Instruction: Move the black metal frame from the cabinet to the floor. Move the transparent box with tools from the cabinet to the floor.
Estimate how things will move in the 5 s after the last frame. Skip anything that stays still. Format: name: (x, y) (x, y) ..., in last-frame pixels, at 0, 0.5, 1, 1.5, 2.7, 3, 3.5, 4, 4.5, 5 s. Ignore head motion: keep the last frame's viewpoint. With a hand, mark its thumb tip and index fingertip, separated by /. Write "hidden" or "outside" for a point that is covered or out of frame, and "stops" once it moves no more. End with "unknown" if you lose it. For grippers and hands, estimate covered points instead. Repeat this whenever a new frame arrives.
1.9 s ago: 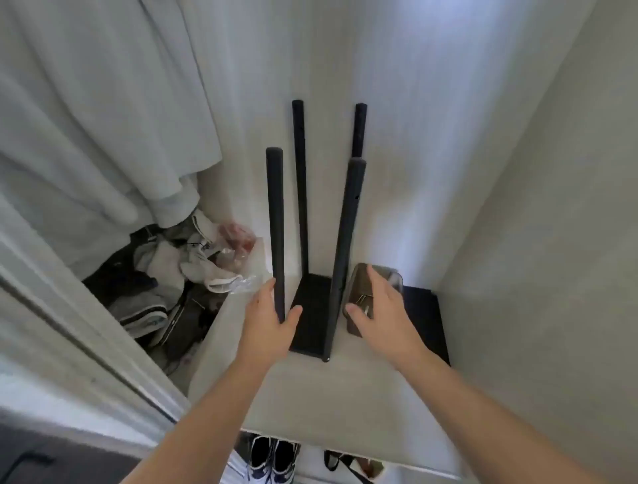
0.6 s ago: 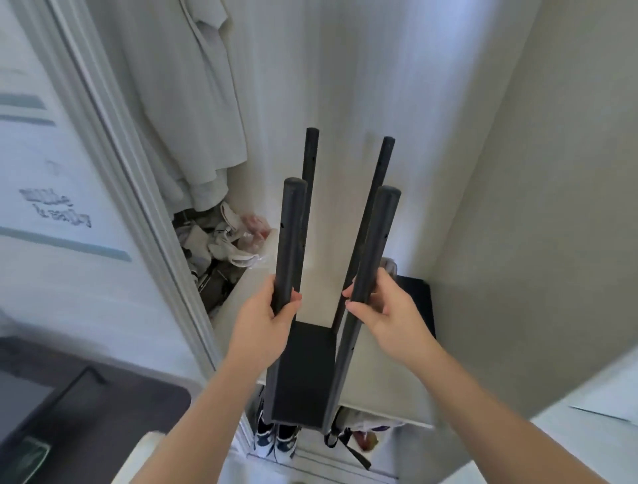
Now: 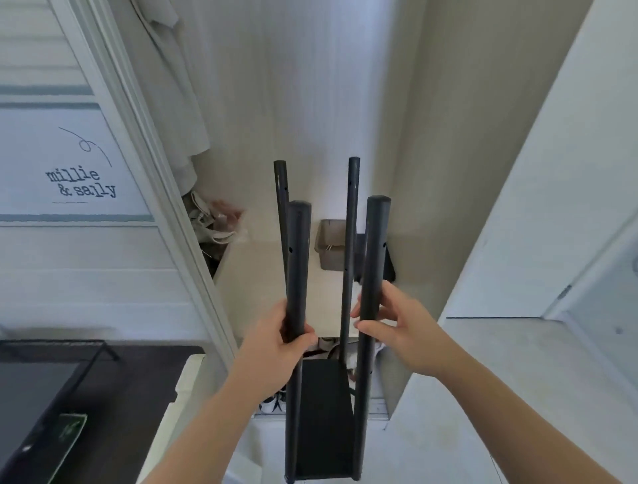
black metal frame with four poles: (324, 404) outside outside outside outside outside outside outside stops
left hand: (314, 335)/(308, 325) (351, 459)/(346, 447) outside/(568, 443) outside outside outside outside outside outside outside/(456, 451)
right hand: (360, 323)/(356, 303) outside outside outside outside outside outside outside outside outside/(538, 483)

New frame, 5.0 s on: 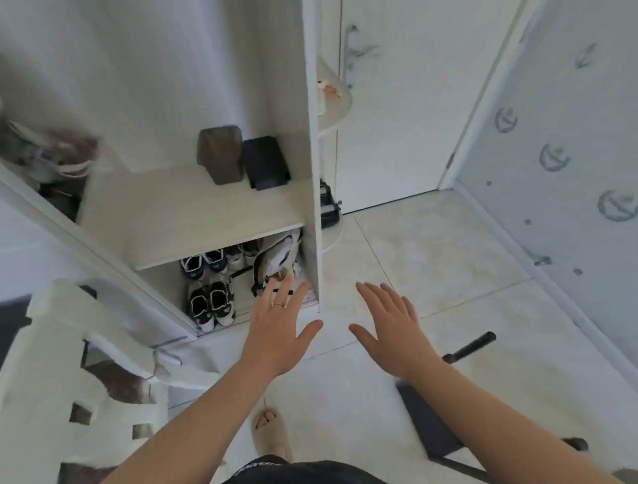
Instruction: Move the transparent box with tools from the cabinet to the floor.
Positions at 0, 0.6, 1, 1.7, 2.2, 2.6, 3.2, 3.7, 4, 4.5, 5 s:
transparent plastic box with tools: (221, 155) (221, 155) (221, 155) (224, 158) (216, 160) (216, 184) (259, 244) (373, 334) (415, 425) outside outside
left hand: (318, 315)/(304, 278) (191, 240)/(178, 218) (191, 196)/(178, 188) (198, 156)/(192, 167) (185, 166)/(183, 162) (167, 178)/(169, 172) (222, 208)/(228, 204) (334, 297)/(333, 295) (387, 364)/(388, 363) (419, 452)/(420, 451) (402, 454)/(405, 453)
right hand: (353, 317)/(361, 277) (222, 229)/(227, 198) (217, 180)/(221, 159) (222, 149)/(236, 144) (219, 150)/(226, 149) (232, 146)/(243, 144) (285, 221)/(287, 222) (405, 371)/(406, 369) outside outside outside

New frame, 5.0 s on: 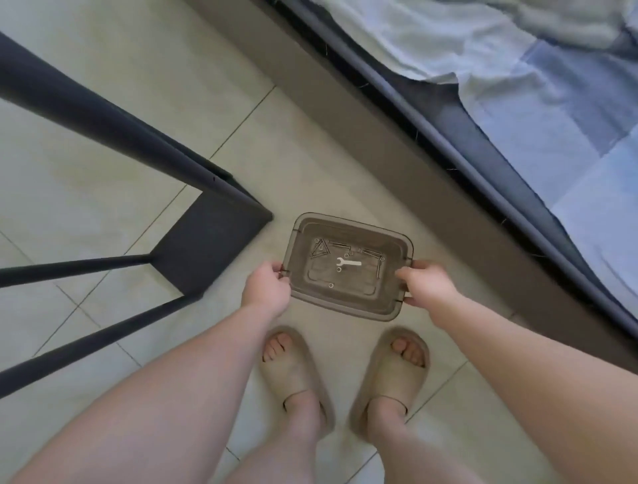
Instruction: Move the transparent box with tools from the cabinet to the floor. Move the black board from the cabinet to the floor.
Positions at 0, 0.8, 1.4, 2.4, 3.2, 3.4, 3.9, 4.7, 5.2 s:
transparent plastic box with tools: (347, 265) (334, 254) stops
left hand: (284, 277)/(282, 269) (258, 342)/(256, 308) unknown
right hand: (398, 274)/(398, 276) (403, 331)/(411, 277) unknown

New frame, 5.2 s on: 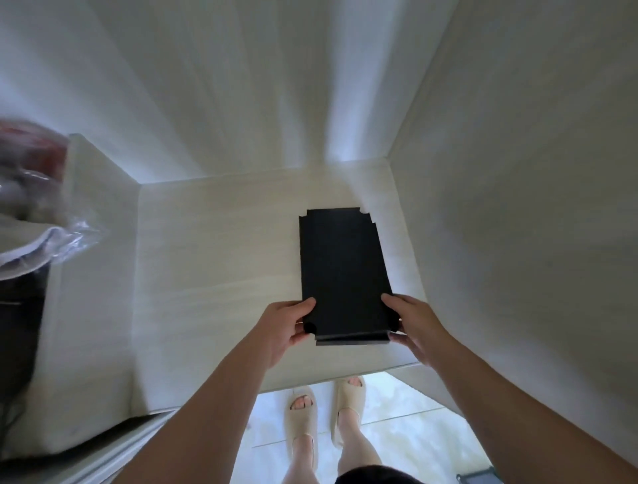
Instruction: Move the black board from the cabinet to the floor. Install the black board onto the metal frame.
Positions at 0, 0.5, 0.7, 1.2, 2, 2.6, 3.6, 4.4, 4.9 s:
black board with notched corners: (345, 273) (344, 368) (358, 421) outside outside outside outside outside outside
left hand: (314, 302)/(317, 309) (304, 413)/(312, 413) (323, 453)/(327, 453) outside outside outside outside outside outside
right hand: (382, 298)/(378, 300) (390, 416)/(382, 407) (412, 483)/(400, 471) outside outside outside outside outside outside

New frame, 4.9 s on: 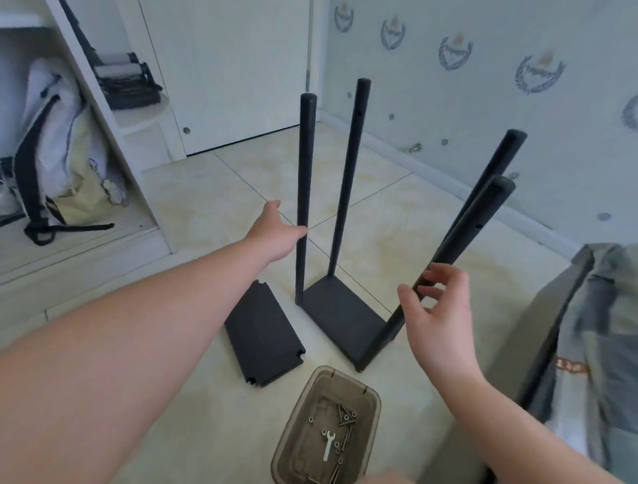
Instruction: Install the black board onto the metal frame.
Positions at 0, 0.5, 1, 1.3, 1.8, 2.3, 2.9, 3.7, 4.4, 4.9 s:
black metal frame with four poles: (347, 314) (346, 315) (324, 302) (265, 297) (150, 390) (154, 410) (214, 356) (255, 318) (161, 402) (151, 401)
left hand: (303, 224)/(275, 199) (321, 180)/(321, 170) (285, 180)/(287, 167) (154, 177)/(147, 160) outside outside (114, 313)/(100, 312) (174, 271)/(161, 264) outside outside
right hand: (405, 284)/(429, 265) (418, 275)/(425, 271) (408, 271)/(415, 265) (337, 257)/(338, 244) (163, 319)/(147, 293) (150, 321)/(153, 309) (260, 273)/(261, 267) (296, 243)/(296, 233) (164, 305)/(164, 295) (153, 308)/(154, 300)

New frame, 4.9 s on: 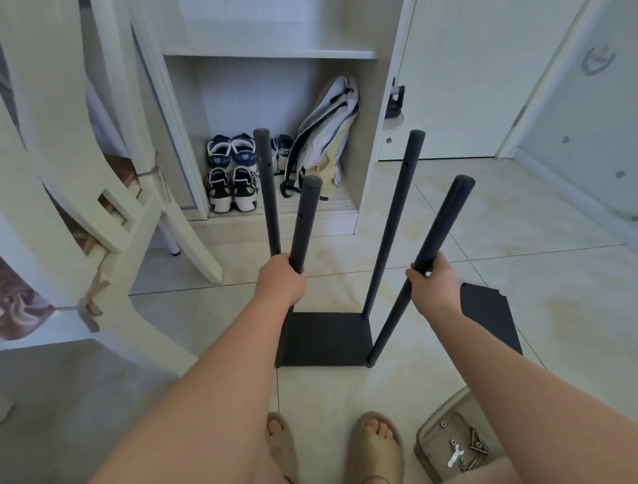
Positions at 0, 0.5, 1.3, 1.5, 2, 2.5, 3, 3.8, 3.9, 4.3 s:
black metal frame with four poles: (327, 334) (330, 314) (326, 318) (332, 317) stops
black board with notched corners: (488, 317) (488, 317) (488, 317) (488, 317) (488, 317) (491, 324) (492, 325) outside outside (498, 110)
left hand: (299, 277)/(300, 264) (308, 246)/(305, 238) (289, 254)/(274, 255) (327, 302)/(298, 306) (450, 351)/(436, 347) (479, 349)/(464, 344) (472, 336)/(466, 332) (581, 275)/(584, 250) (578, 231)/(593, 202) (371, 86)/(390, 47)
right hand: (415, 268)/(418, 264) (407, 236)/(410, 233) (424, 244)/(425, 239) (444, 256)/(448, 247) (511, 317)/(516, 305) (508, 351)/(516, 344) (516, 345)/(523, 344) outside outside (613, 113)/(575, 132)

